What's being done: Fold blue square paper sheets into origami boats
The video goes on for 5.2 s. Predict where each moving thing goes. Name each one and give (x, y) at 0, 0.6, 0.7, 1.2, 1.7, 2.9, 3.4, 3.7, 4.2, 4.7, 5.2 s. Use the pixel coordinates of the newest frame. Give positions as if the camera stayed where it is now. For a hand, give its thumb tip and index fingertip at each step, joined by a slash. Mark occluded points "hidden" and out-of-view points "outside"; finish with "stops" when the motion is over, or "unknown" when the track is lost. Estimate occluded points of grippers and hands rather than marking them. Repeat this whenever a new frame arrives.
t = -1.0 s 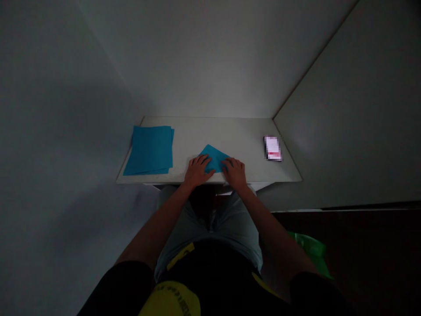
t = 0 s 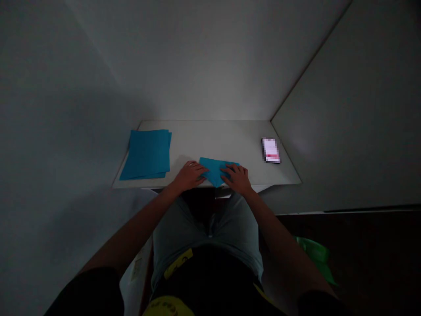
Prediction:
blue paper sheet (origami boat): (216, 171) (219, 165) (220, 167) (217, 167) (213, 172) (213, 173) (214, 165) (213, 173) (209, 163) (215, 169) (215, 171)
left hand: (205, 178)/(209, 172) (215, 172)/(218, 167) (212, 170)/(218, 167) (216, 180)/(215, 171) (205, 187)/(207, 178) (204, 178)/(205, 165) (216, 186)/(216, 173) (201, 188)/(204, 172) (196, 165)/(194, 165) (212, 177)/(215, 169) (211, 179)/(214, 172)
right hand: (222, 176)/(221, 170) (225, 179)/(223, 172) (227, 177)/(224, 169) (217, 179)/(219, 167) (221, 186)/(220, 176) (224, 169)/(222, 168) (214, 181)/(209, 169) (225, 182)/(224, 167) (229, 165)/(229, 168) (224, 173)/(220, 167) (222, 183)/(220, 178)

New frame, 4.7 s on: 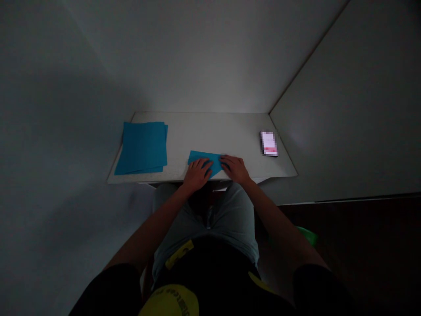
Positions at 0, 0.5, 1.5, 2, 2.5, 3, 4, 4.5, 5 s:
blue paper sheet (origami boat): (213, 162) (214, 165) (213, 173) (213, 173) (213, 176) (213, 169) (207, 167) (207, 157) (206, 157)
left hand: (210, 170)/(213, 162) (209, 172)/(212, 165) (198, 179)/(202, 178) (198, 175)/(194, 165) (198, 174)/(196, 169) (194, 174)/(202, 167) (196, 165)/(195, 163) (198, 163)/(196, 162) (196, 166)/(198, 162)
right hand: (222, 166)/(218, 160) (221, 176)/(218, 171) (226, 165)/(223, 164) (225, 169)/(221, 157) (224, 169)/(223, 160) (226, 165)/(221, 161) (222, 176)/(222, 173) (223, 160)/(221, 159) (220, 166)/(219, 158)

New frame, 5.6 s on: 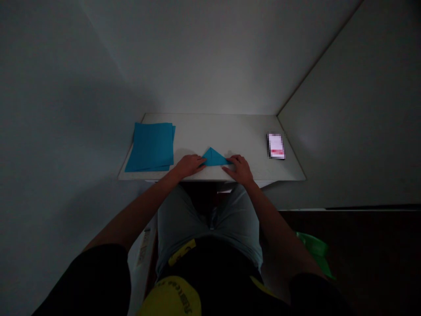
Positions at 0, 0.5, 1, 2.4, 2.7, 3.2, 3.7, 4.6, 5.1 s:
blue paper sheet (origami boat): (213, 158) (214, 158) (215, 158) (218, 168) (219, 170) (219, 176) (220, 164) (218, 163) (217, 155)
left hand: (204, 166)/(205, 161) (202, 164)/(205, 163) (204, 165)/(208, 159) (211, 172)/(216, 167) (211, 166)/(211, 164) (215, 185)/(219, 167) (213, 163)/(215, 160) (218, 168)/(215, 161) (215, 164)/(218, 162)
right hand: (223, 167)/(226, 159) (223, 165)/(225, 160) (223, 164)/(226, 157) (225, 174)/(219, 166) (225, 166)/(224, 164) (222, 183)/(218, 168) (226, 165)/(224, 162) (223, 165)/(223, 164) (216, 159)/(220, 157)

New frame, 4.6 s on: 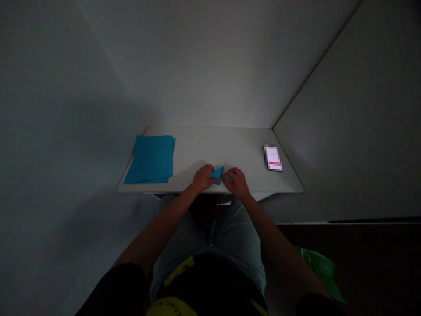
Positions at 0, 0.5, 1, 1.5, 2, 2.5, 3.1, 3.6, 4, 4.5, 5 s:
blue paper sheet (origami boat): (217, 175) (216, 167) (212, 174) (214, 171) (213, 171) (213, 164) (213, 168) (210, 170) (213, 173) (219, 178) (259, 132)
left hand: (217, 180)/(214, 172) (214, 175)/(217, 173) (206, 173)/(210, 167) (209, 173)/(209, 167) (210, 166)/(210, 168) (200, 161)/(198, 164) (198, 160)/(201, 173) (204, 164)/(210, 170) (206, 166)/(211, 170) (203, 169)/(211, 177) (208, 174)/(211, 174)
right hand: (222, 177)/(222, 175) (215, 171)/(218, 169) (218, 173)/(217, 162) (222, 169)/(217, 167) (216, 166)/(217, 170) (227, 162)/(229, 167) (230, 164)/(228, 171) (217, 169)/(216, 167) (219, 169)/(218, 170) (229, 171)/(227, 173) (266, 129)/(266, 132)

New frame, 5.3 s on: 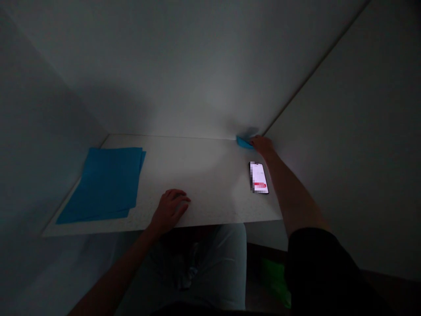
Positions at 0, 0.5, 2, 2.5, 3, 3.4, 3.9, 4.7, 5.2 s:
blue paper sheet: (106, 181) (106, 181) (106, 181) (112, 184) (125, 189) (174, 207) (177, 218) (187, 201) (190, 197)
left hand: (186, 203)/(190, 201) (186, 204)/(189, 201) (113, 201)/(81, 191) (109, 204)/(74, 189) (116, 197)/(117, 190) (160, 216)/(155, 209) (147, 241)/(145, 214) (171, 205)/(168, 193) (183, 199)/(178, 180)
right hand: (252, 142)/(251, 143) (248, 146)/(251, 139) (209, 202)/(212, 194) (210, 201)/(212, 194) (210, 202)/(211, 193) (197, 224)/(194, 201) (201, 223)/(190, 212) (202, 203)/(202, 186) (200, 196)/(202, 181)

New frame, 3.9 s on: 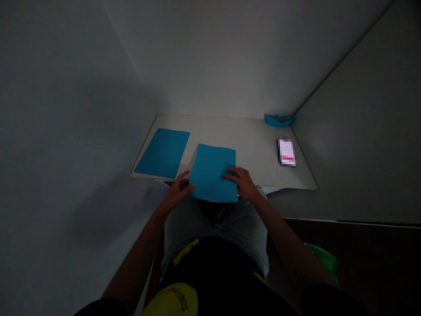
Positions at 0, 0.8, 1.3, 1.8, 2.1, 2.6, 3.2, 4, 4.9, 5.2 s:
blue paper sheet: (214, 174) (221, 164) (222, 164) (217, 163) (222, 164) (225, 165) (224, 166) (225, 161) (229, 164) (224, 169)
left hand: (194, 186)/(189, 172) (207, 168)/(204, 159) (216, 166)/(211, 152) (213, 163)/(210, 151) (216, 166)/(212, 152) (218, 169)/(221, 162) (223, 181)/(221, 161) (221, 171)/(223, 162) (214, 161)/(212, 156) (213, 157)/(210, 151)
right hand: (230, 185)/(221, 176) (232, 169)/(232, 155) (229, 165)/(231, 154) (218, 165)/(219, 154) (230, 170)/(227, 159) (231, 178)/(231, 171) (233, 182)/(229, 176) (228, 174)/(226, 165) (246, 162)/(247, 165) (237, 165)/(238, 159)

